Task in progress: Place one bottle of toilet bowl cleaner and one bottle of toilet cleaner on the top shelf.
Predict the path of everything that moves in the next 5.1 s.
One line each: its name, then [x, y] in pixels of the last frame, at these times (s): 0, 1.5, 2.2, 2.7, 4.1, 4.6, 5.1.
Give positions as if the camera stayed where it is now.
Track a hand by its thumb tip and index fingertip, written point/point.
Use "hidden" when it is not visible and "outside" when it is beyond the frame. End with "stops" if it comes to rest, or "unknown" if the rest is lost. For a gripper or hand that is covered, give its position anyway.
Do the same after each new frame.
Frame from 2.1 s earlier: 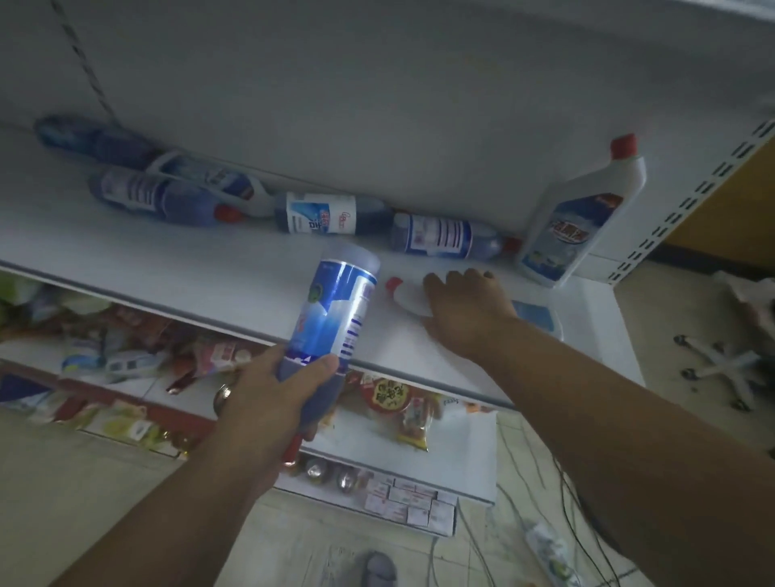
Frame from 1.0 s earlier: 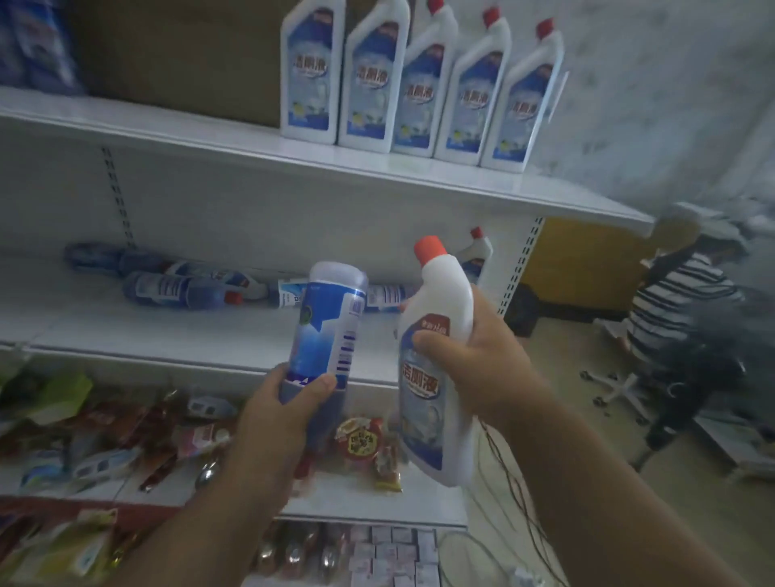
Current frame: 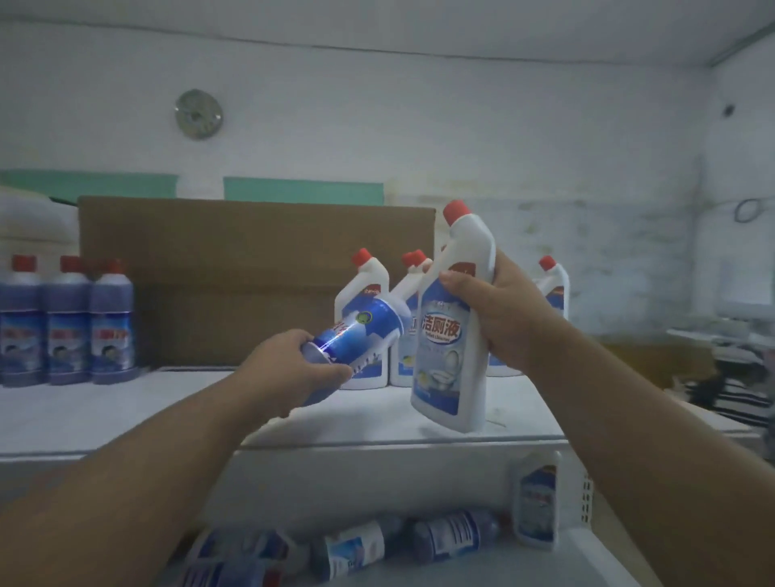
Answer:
blue cleaner bottle with blue cartoon label: [349, 343] [354, 381] [354, 381] [354, 381] [367, 382] [376, 390] [339, 333]
white angled-neck toilet cleaner bottle: [453, 321] [501, 318] [482, 326] [470, 322] [470, 306] stops
left hand: [351, 372]/[328, 359] [503, 377]/[490, 351] [501, 391]/[477, 382] [496, 392]/[472, 387] [363, 391]/[353, 402] [341, 399]/[337, 409] [338, 378]/[323, 359]
right hand: [439, 276]/[443, 256] [482, 291]/[488, 277] [472, 312]/[481, 293] [465, 351]/[482, 321] [376, 358]/[386, 359] [355, 394]/[363, 372] [296, 328]/[320, 313]

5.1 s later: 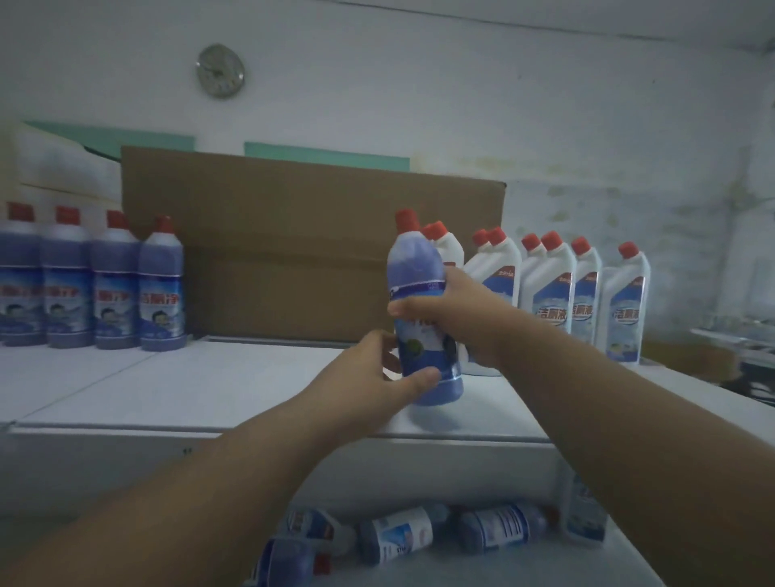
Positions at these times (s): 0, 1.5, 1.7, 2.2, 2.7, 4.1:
blue cleaner bottle with blue cartoon label: [423, 315] outside outside outside outside outside
left hand: [439, 366]/[409, 343] outside outside outside outside outside
right hand: [383, 307]/[403, 291] outside outside outside outside outside/[234, 569]

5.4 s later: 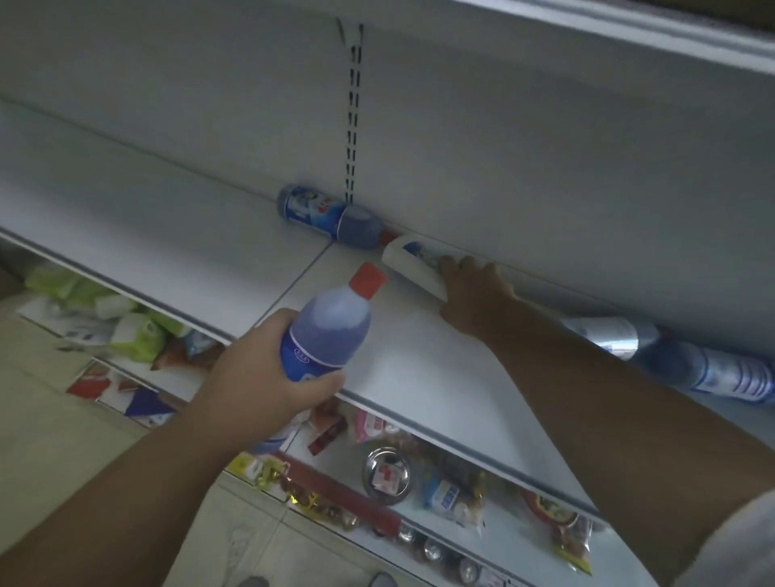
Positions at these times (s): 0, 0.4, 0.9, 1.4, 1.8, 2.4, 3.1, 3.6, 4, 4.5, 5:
blue cleaner bottle with blue cartoon label: [312, 357] [288, 329] [274, 361] [181, 422] hidden outside outside outside stops
white angled-neck toilet cleaner bottle: [430, 266] [407, 283] [398, 385] outside hidden hidden hidden hidden hidden hidden hidden
left hand: [343, 380]/[319, 340] [305, 340]/[293, 305] [273, 374]/[271, 334] unknown
right hand: [445, 306]/[447, 266] [414, 327]/[425, 294] [343, 416]/[381, 374] unknown

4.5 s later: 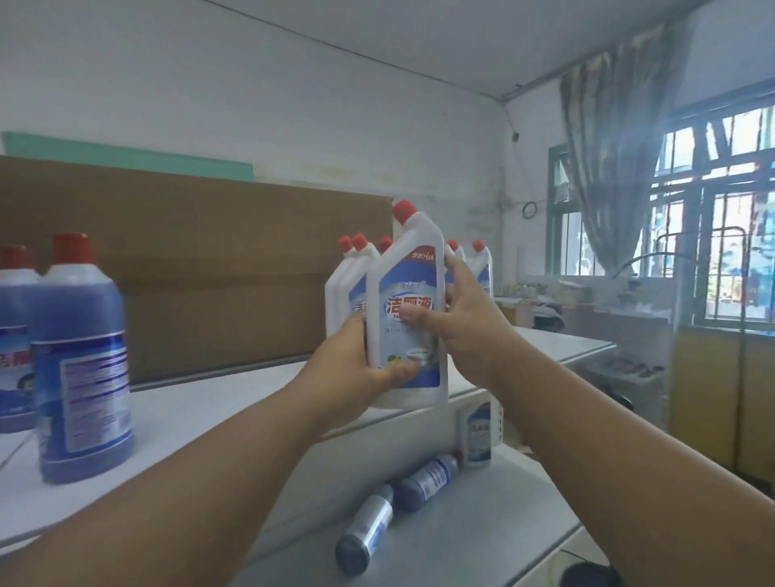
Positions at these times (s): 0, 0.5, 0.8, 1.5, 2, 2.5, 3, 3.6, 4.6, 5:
blue cleaner bottle with blue cartoon label: [80, 363] [80, 363] [80, 363] [80, 363] [80, 363] [80, 363] [80, 363] [81, 359] outside outside
white angled-neck toilet cleaner bottle: [407, 312] [481, 284] [478, 296] [465, 294] [458, 294] stops
left hand: [420, 361]/[395, 323] [501, 331]/[482, 320] [499, 340]/[472, 332] [487, 345]/[464, 342] [485, 345]/[465, 345] [459, 334]/[453, 332] [219, 382]/[208, 390] [63, 411]/[32, 399] outside outside
right hand: [396, 308]/[420, 260] [480, 296]/[488, 264] [481, 305]/[486, 279] [475, 324]/[480, 298] [470, 322]/[475, 302] [459, 279]/[460, 257] [230, 304]/[247, 270] [31, 320]/[63, 288] outside outside

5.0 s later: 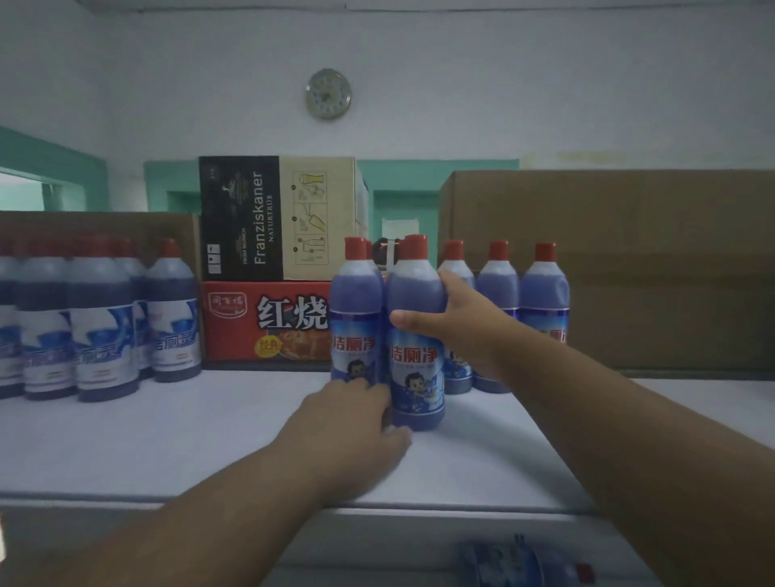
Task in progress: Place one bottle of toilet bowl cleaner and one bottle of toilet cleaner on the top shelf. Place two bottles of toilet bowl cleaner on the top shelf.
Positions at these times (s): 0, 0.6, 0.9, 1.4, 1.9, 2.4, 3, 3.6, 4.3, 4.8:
blue cleaner bottle with blue cartoon label: [518, 565] [518, 565] [518, 565] [518, 565] [518, 565] [518, 565] [517, 572] outside outside outside
left hand: [412, 421]/[386, 421] [405, 422]/[387, 418] [406, 423]/[385, 419] [437, 415]/[414, 408] outside outside outside/[545, 556] outside outside outside
right hand: [389, 313]/[415, 278] [392, 370]/[415, 325] [396, 369]/[418, 324] [443, 352]/[469, 300] outside outside outside outside outside outside

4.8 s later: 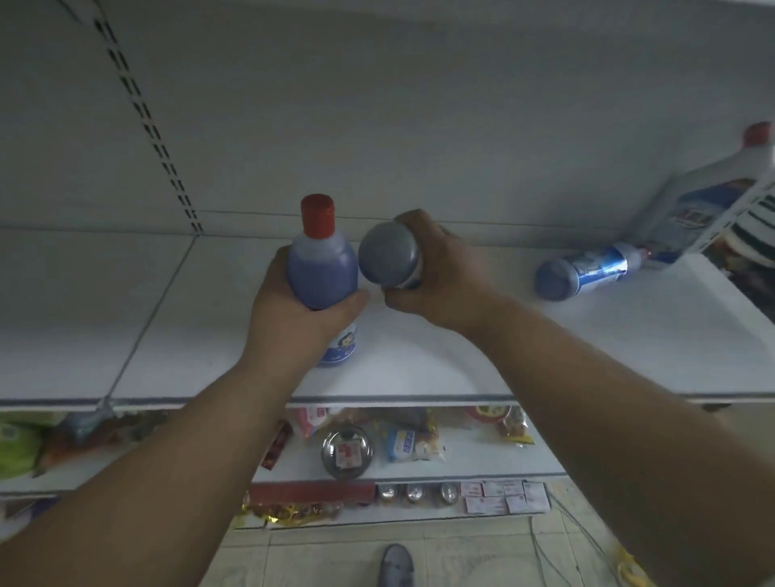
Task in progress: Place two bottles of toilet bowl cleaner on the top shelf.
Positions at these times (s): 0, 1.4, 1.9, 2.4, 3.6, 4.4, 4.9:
blue cleaner bottle with blue cartoon label: [325, 284] hidden outside outside outside stops

